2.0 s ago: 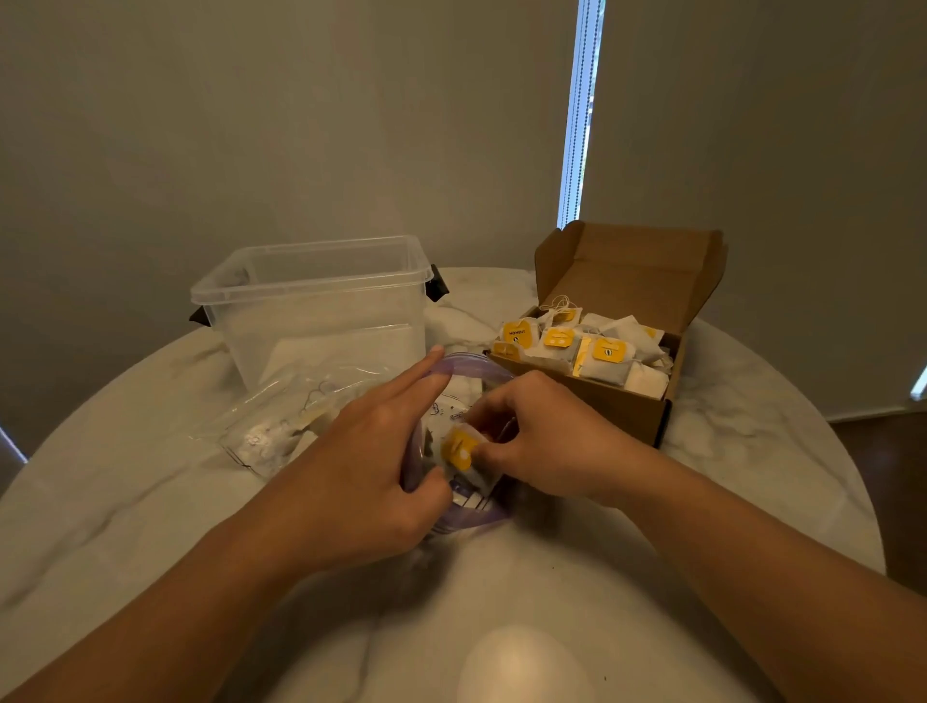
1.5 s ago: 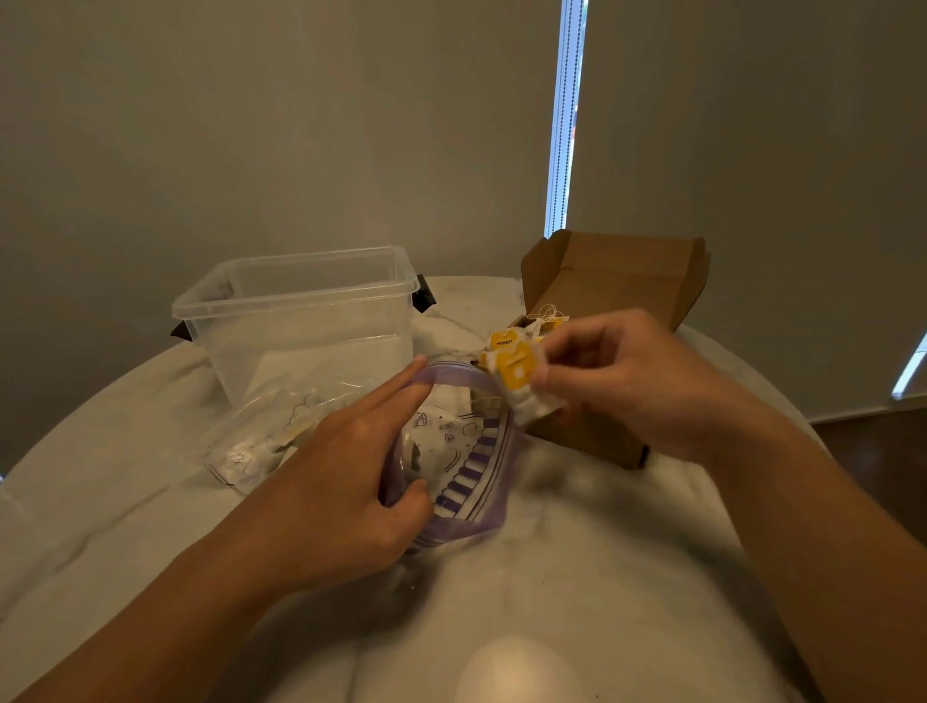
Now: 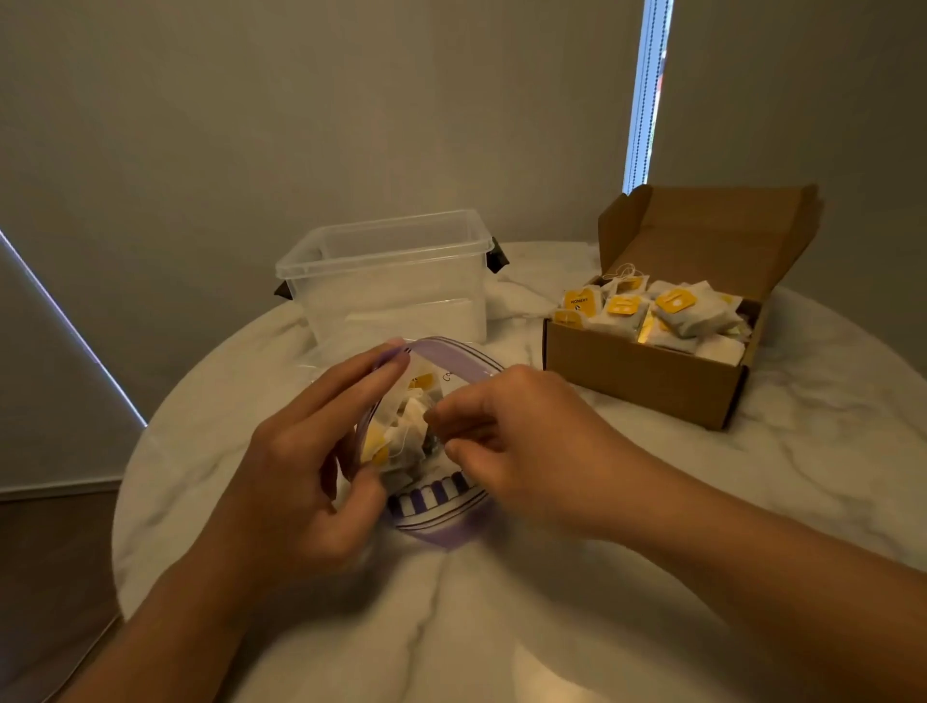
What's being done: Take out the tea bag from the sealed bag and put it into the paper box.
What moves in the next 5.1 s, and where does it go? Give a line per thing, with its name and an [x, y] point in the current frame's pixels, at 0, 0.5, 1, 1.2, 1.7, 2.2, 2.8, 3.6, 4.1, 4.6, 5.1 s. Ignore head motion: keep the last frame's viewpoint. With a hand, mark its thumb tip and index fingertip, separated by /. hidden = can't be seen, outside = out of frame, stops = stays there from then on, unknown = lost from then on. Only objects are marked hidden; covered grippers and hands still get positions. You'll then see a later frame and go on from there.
clear zip bag with purple rim: [427, 446] [438, 433] [443, 433] [467, 413] [575, 401] [528, 418] [520, 415] stops
white tea bag with yellow tag: hidden hidden [464, 414] [488, 398] [705, 276] [682, 265] [669, 287] stops
white tea bag with yellow tag: hidden hidden hidden hidden hidden hidden hidden hidden [470, 423] [528, 413] [535, 374]
left hand: [376, 460]/[413, 362] [386, 460]/[429, 356] [399, 445]/[427, 343] [429, 422]/[458, 325] [500, 396]/[562, 309] [455, 408]/[507, 323] [450, 408]/[500, 313] [462, 420]/[520, 328] [462, 414]/[516, 322] [456, 415]/[507, 320] [467, 406]/[509, 316]
right hand: [444, 436]/[413, 420] [423, 425]/[403, 411] [463, 393]/[448, 371] [506, 373]/[491, 355] [692, 277]/[694, 266] [677, 252]/[682, 244] [687, 246]/[684, 248] [462, 400]/[472, 399] [472, 394]/[471, 392] [533, 380]/[518, 375] [541, 339]/[517, 329]

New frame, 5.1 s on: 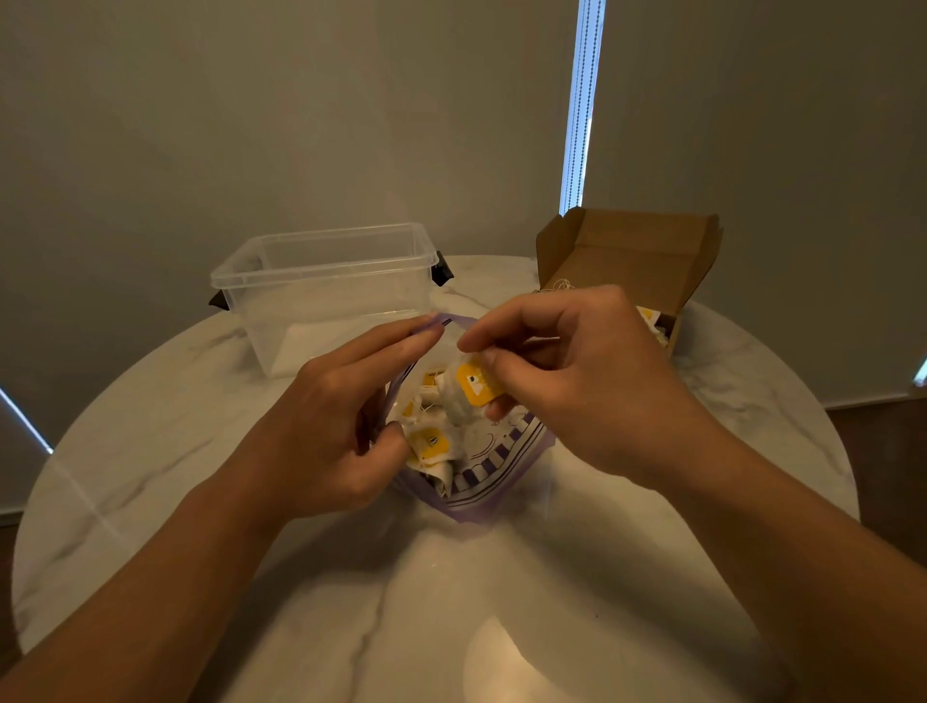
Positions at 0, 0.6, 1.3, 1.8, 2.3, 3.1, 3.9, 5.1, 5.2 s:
white tea bag with yellow tag: [474, 386] [659, 294] [590, 331] stops
white tea bag with yellow tag: [432, 444] [432, 444] [432, 444] [432, 444] [434, 451] [447, 436] [468, 424] [457, 426] [455, 435]
right hand: [480, 352]/[457, 343] [665, 265]/[642, 259] [584, 308]/[581, 292] [472, 412]/[452, 395] [435, 446]/[396, 428] [472, 417]/[427, 395] [470, 379]/[445, 371] [453, 392]/[425, 383] [448, 402]/[427, 400]

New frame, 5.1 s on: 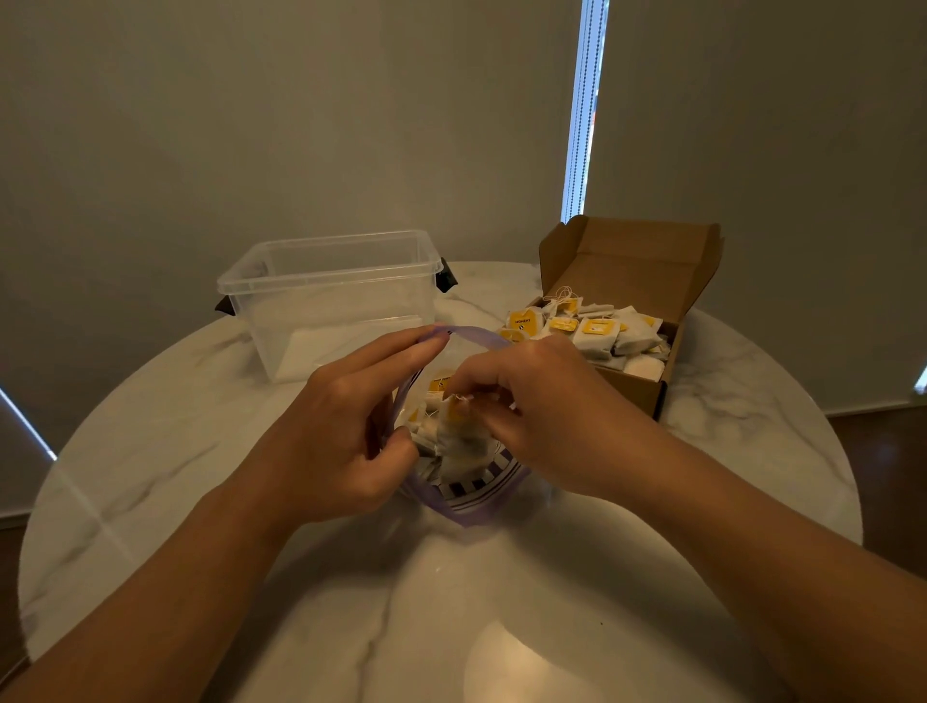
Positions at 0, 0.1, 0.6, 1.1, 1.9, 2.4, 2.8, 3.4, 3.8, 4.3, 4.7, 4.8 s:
white tea bag with yellow tag: [462, 433] [461, 442] [463, 462] [458, 447] [454, 442] [457, 447] [474, 452] [455, 469] [456, 475] [448, 473] [465, 448] [492, 436]
right hand: [459, 399]/[431, 390] [454, 410]/[433, 407] [458, 432]/[435, 424] [432, 449]/[461, 412] [484, 440]/[461, 401] [474, 389]/[458, 362] [484, 371]/[479, 347] [440, 428]/[441, 430] [462, 421]/[450, 408] [416, 475]/[449, 450] [457, 446]/[451, 432] [485, 419]/[467, 413]

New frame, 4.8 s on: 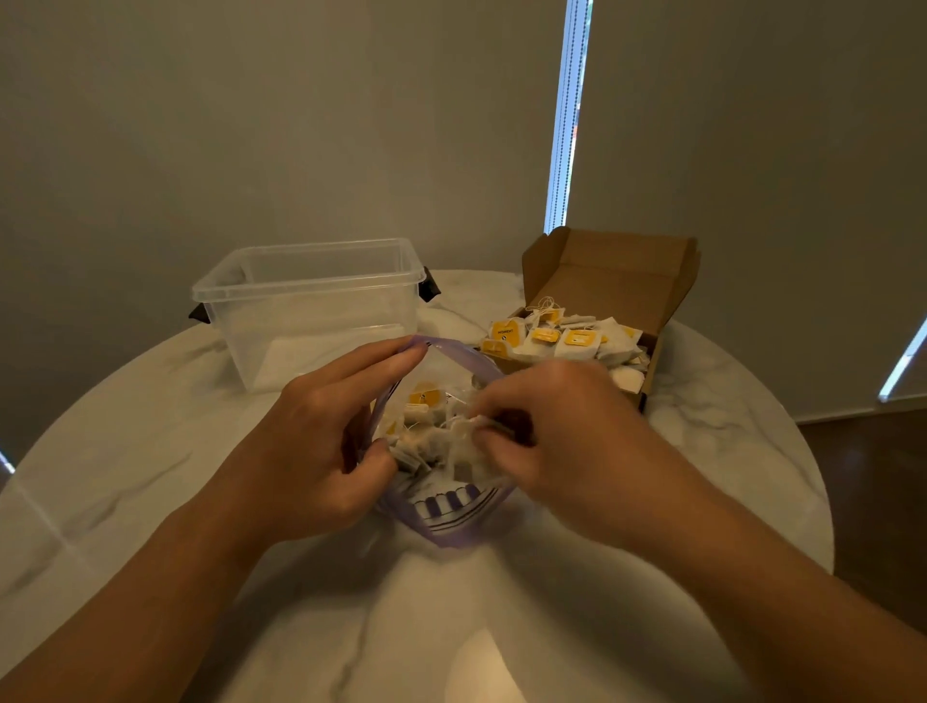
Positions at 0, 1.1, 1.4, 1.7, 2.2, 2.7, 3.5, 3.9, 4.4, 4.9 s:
white tea bag with yellow tag: [474, 449] [555, 315] stops
white tea bag with yellow tag: hidden hidden hidden hidden hidden [425, 423] [562, 351] [595, 311] [604, 331] [620, 335]
right hand: [466, 432]/[448, 426] [548, 293]/[539, 291] [451, 427]/[440, 413] [406, 419]/[407, 404] [402, 424]/[403, 414] [433, 412]/[428, 402] [576, 337]/[581, 326] [606, 300]/[609, 292] [608, 324]/[610, 313] [625, 320]/[626, 310]

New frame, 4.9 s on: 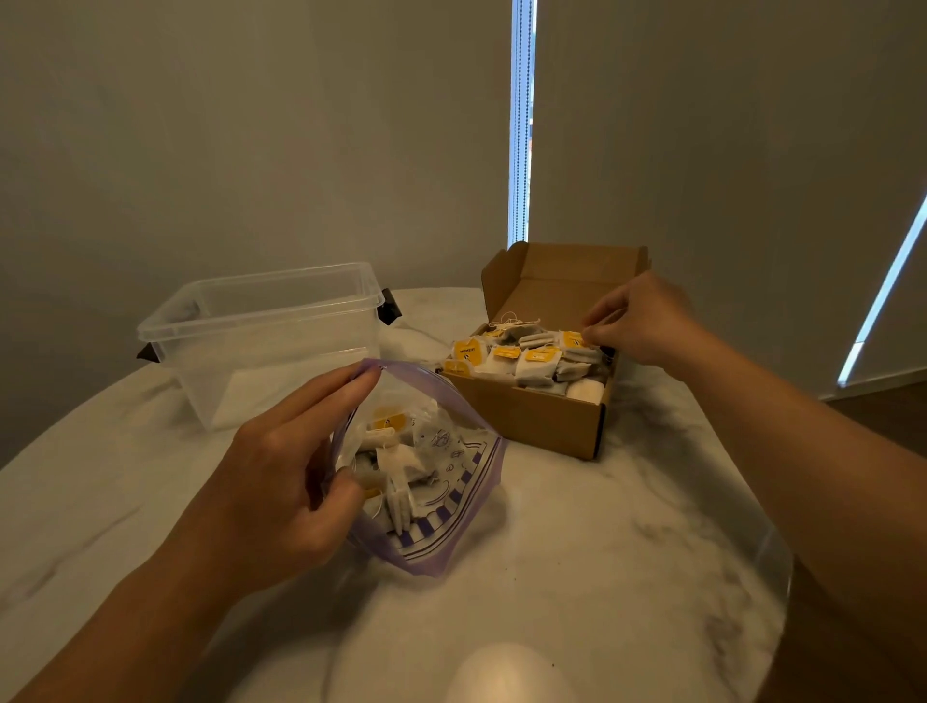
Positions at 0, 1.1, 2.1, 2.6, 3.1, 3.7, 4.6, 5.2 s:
white tea bag with yellow tag: hidden hidden [446, 446] [560, 321] [572, 362] [575, 371] stops
right hand: [583, 331]/[584, 322] [358, 457]/[363, 445] [462, 406]/[453, 400] [571, 302]/[568, 302] [572, 339]/[568, 330] [568, 342]/[567, 334] [393, 485]/[379, 456] [436, 476]/[422, 452]

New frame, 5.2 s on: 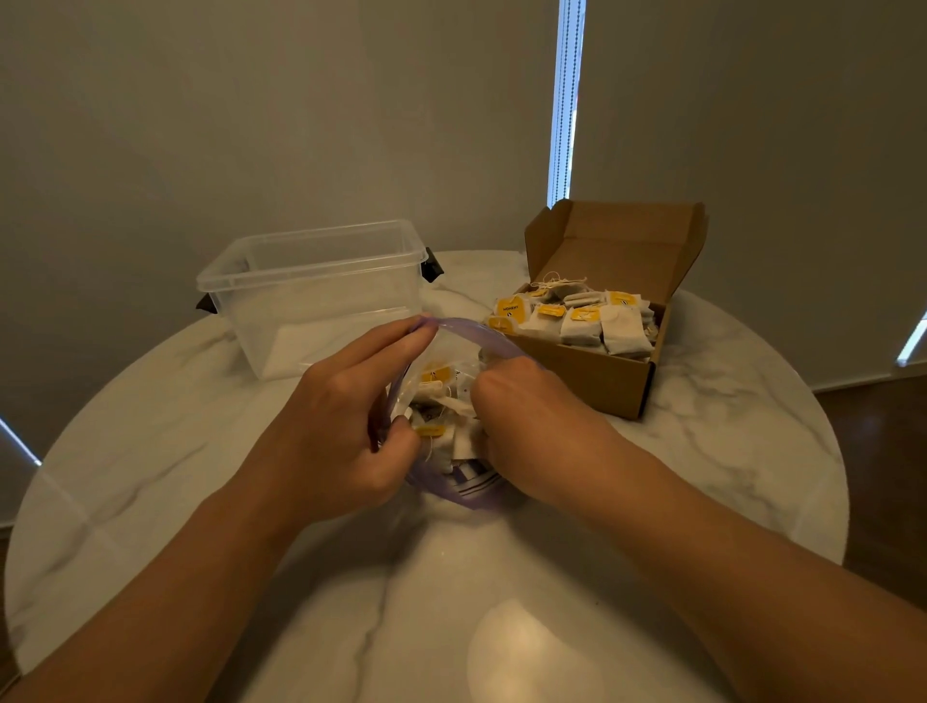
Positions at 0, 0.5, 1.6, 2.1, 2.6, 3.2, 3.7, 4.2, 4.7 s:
clear zip bag with purple rim: [453, 415] [454, 413] [471, 415] [474, 415] [472, 417] [485, 420] [483, 418] [478, 418] [496, 420]
white tea bag with yellow tag: [466, 432] [454, 436] [570, 364] [554, 304] stops
white tea bag with yellow tag: hidden hidden [462, 411] [462, 411] [462, 411] [473, 417] [470, 430] [518, 432] [655, 273]
left hand: [410, 423]/[446, 332] [401, 417]/[435, 325] [421, 418]/[449, 325] [420, 416]/[448, 322] [417, 423]/[449, 333] [452, 436]/[479, 341] [444, 432]/[469, 340] [445, 422]/[465, 331] [445, 426]/[473, 331]
right hand: [481, 427]/[467, 404] [457, 433]/[439, 415] [592, 339]/[575, 311] [584, 279]/[557, 269] [592, 316]/[573, 299] [460, 417]/[446, 389] [465, 412]/[452, 389] [530, 413]/[517, 400] [655, 254]/[648, 240]

